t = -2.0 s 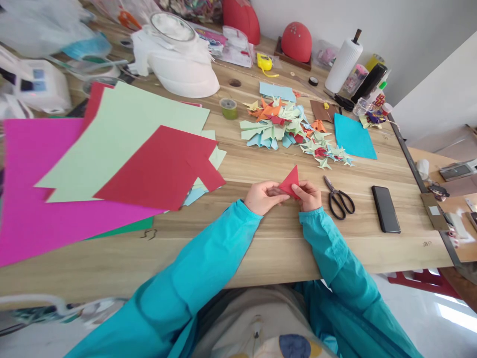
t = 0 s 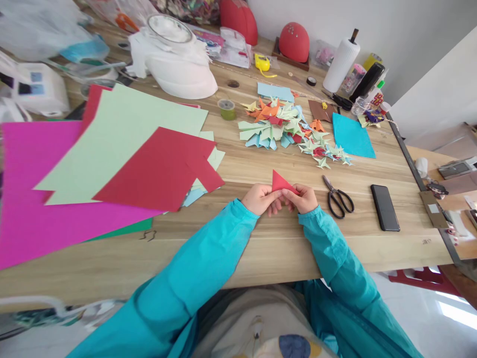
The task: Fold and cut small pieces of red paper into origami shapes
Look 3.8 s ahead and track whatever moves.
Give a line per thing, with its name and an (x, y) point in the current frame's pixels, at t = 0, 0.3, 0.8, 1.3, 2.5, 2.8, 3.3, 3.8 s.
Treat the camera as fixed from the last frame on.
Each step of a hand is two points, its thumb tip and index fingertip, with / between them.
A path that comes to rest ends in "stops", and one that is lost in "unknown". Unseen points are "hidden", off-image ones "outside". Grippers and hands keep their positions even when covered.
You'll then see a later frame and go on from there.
small folded red paper triangle: (280, 183) (281, 183) (278, 181) (278, 180) (274, 188) (275, 187) (294, 184) (285, 185)
left hand: (289, 191)/(283, 201) (289, 191)/(283, 202) (286, 188)/(283, 197) (287, 187)/(282, 197) (291, 200)/(289, 201) (286, 201)/(285, 205) (283, 201)/(283, 206) (292, 198)/(286, 202)
right hand: (282, 190)/(287, 197) (283, 190)/(286, 198) (287, 185)/(299, 193) (293, 181)/(291, 191) (284, 191)/(293, 198) (284, 190)/(295, 199) (303, 180)/(313, 190) (286, 189)/(290, 198)

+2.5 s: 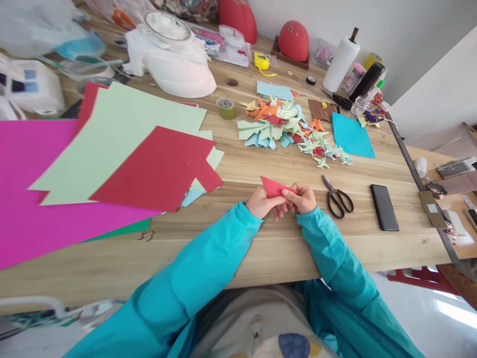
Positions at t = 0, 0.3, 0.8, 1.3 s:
small folded red paper triangle: (274, 188) (274, 186) (294, 184) (284, 185)
right hand: (283, 191)/(293, 198) (284, 190)/(295, 199) (303, 180)/(312, 190) (286, 189)/(290, 198)

